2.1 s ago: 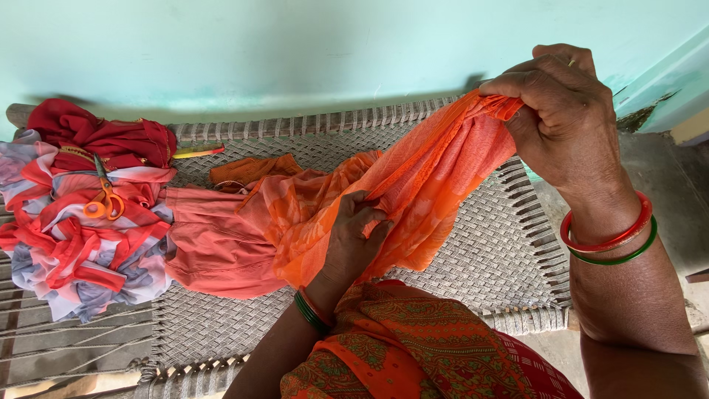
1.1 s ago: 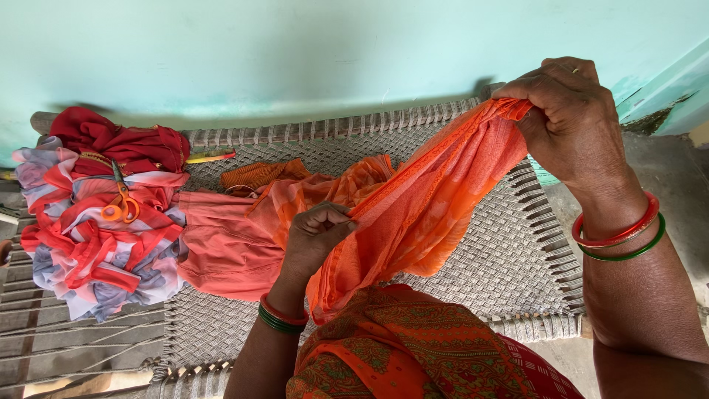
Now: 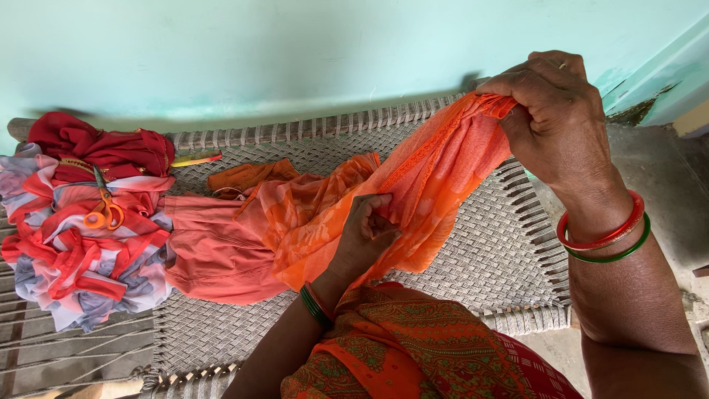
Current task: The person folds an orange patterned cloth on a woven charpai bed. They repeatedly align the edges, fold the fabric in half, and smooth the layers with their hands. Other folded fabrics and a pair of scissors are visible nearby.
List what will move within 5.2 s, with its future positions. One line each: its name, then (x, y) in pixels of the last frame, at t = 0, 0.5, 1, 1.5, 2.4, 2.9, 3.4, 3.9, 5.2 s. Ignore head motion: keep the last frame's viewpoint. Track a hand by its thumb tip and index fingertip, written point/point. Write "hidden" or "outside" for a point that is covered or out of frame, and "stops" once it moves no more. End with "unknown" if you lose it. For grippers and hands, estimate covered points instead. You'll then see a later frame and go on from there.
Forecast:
orange patterned cloth: (401, 191) (410, 185) (415, 184) (416, 188) (345, 234) (331, 235) (358, 242) (322, 212) (350, 223)
left hand: (399, 234)/(390, 198) (422, 231)/(416, 200) (438, 225)/(432, 205) (428, 232)/(417, 225) (252, 214)/(236, 217) (334, 165)/(337, 162) (339, 206)/(337, 204) (387, 247)/(389, 242) (348, 247)/(350, 246)
right hand: (510, 101)/(490, 95) (524, 94)/(507, 92) (540, 91)/(527, 90) (532, 98)/(526, 96) (460, 206)/(433, 188) (404, 325)/(403, 326) (430, 196)/(406, 198) (409, 292)/(398, 298) (457, 279)/(442, 279)

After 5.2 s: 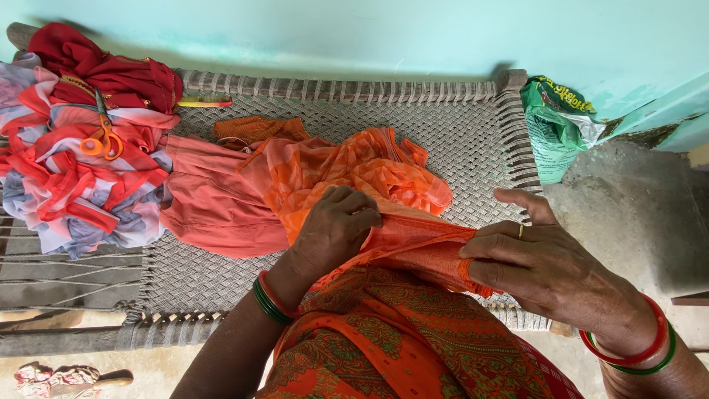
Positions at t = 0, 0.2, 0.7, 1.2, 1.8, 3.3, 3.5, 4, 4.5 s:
left hand: (371, 223)/(375, 222) (373, 223)/(381, 220) (387, 255)/(397, 207) (383, 257)/(396, 206) (360, 257)/(390, 206) (356, 234)/(359, 227) (354, 231)/(366, 217) (360, 237)/(374, 221) (367, 268)/(365, 262)
right hand: (487, 279)/(472, 275) (482, 280)/(471, 276) (488, 280)/(473, 273) (497, 275)/(482, 269) (519, 269)/(493, 263) (508, 286)/(489, 273) stops

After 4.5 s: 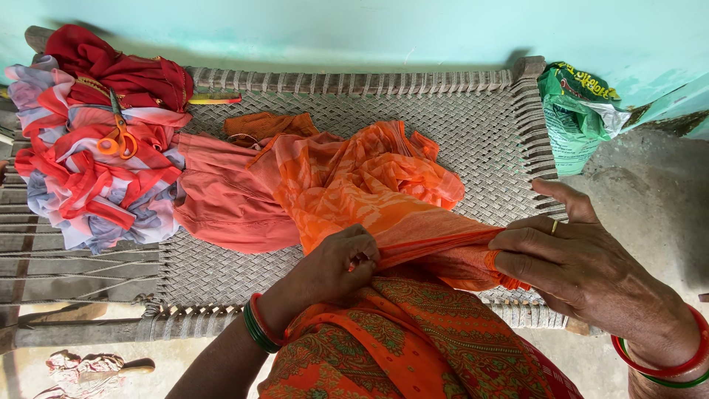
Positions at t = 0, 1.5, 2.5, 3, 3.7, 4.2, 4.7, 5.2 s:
orange patterned cloth: (377, 205) (402, 211) (364, 183) (401, 199) (408, 177) (408, 176) (402, 172) (413, 172)
left hand: (372, 265)/(370, 260) (377, 195)/(380, 189) (413, 223)/(403, 215) (377, 208)/(373, 194) (362, 181)/(354, 170) (367, 162)/(359, 149) (337, 127)/(326, 119) (354, 156)/(352, 143)
right hand: (519, 286)/(497, 267) (493, 189)/(467, 171) (438, 238)/(429, 236) (512, 163)/(493, 167) (541, 94)/(519, 87) (564, 97)/(551, 78) (583, 99)/(573, 82) (583, 98)/(579, 81)

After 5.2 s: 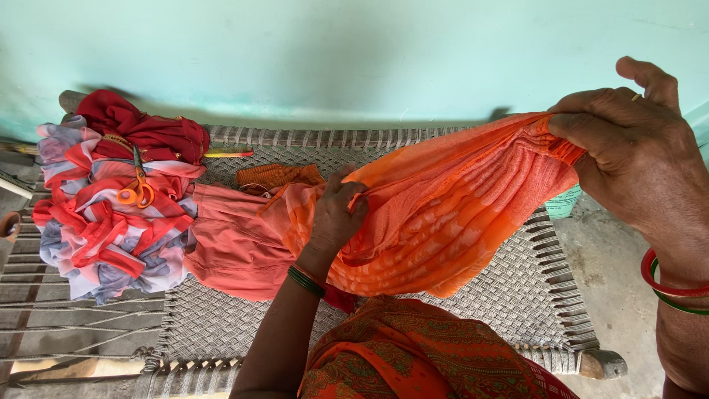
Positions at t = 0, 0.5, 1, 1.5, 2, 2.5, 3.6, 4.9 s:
orange patterned cloth: (421, 211) (422, 214) (421, 213) (420, 216) (427, 213) (426, 215) (393, 234) (396, 245)
left hand: (364, 198)/(362, 186) (366, 213)/(367, 207) (343, 202)/(352, 192) (369, 211)/(357, 189) (377, 205)/(373, 186) (355, 209)/(353, 205) (243, 226)/(242, 227) (361, 235)/(359, 232)
right hand: (563, 146)/(558, 133) (562, 143)/(558, 131) (563, 149)/(560, 134) (560, 150)/(557, 139) (571, 157)/(570, 144) (618, 136)/(599, 131) (536, 200)/(516, 191) (514, 237)/(485, 237)

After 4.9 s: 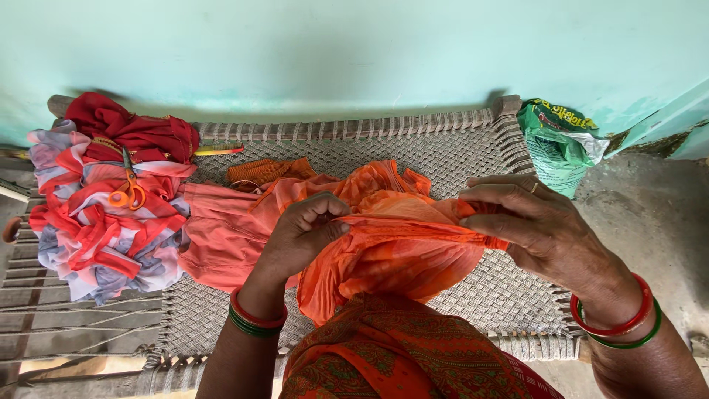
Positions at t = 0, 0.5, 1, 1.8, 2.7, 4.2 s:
orange patterned cloth: (382, 235) (391, 231) (397, 225) (398, 221) (412, 219) (390, 223)
left hand: (348, 226)/(347, 223) (358, 227)/(358, 221) (382, 239)/(381, 222) (383, 249)/(380, 232) (404, 227)/(399, 219) (323, 257)/(317, 251)
right hand: (500, 222)/(469, 224) (532, 208)/(491, 196) (535, 204)/(496, 192) (525, 186)/(491, 171) (530, 196)/(496, 179) (471, 214)/(452, 199)

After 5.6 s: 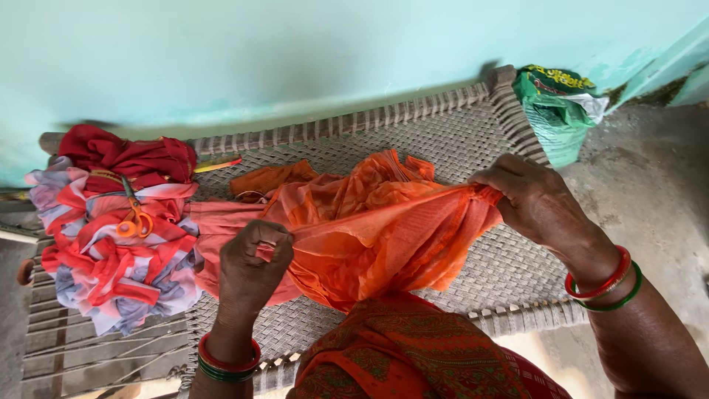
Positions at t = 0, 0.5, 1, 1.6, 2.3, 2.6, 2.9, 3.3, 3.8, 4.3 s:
orange patterned cloth: (374, 231) (388, 222) (383, 211) (385, 208) (364, 228) (364, 223) (368, 214) (382, 204) (383, 223) (377, 232)
left hand: (288, 238)/(282, 237) (286, 216)/(289, 211) (343, 238)/(351, 230) (355, 244)/(351, 238) (289, 237)/(284, 243) (289, 231)/(286, 222) (321, 235)/(329, 232) (382, 243)/(360, 211) (335, 295)/(335, 268) (355, 347)/(355, 325)
right hand: (498, 192)/(476, 178) (488, 148)/(477, 137) (480, 118)/(459, 102) (491, 115)/(475, 98) (491, 127)/(471, 114) (477, 128)/(464, 114) (469, 124)/(446, 110) (474, 124)/(450, 111) (479, 126)/(467, 115) (480, 132)/(460, 123)

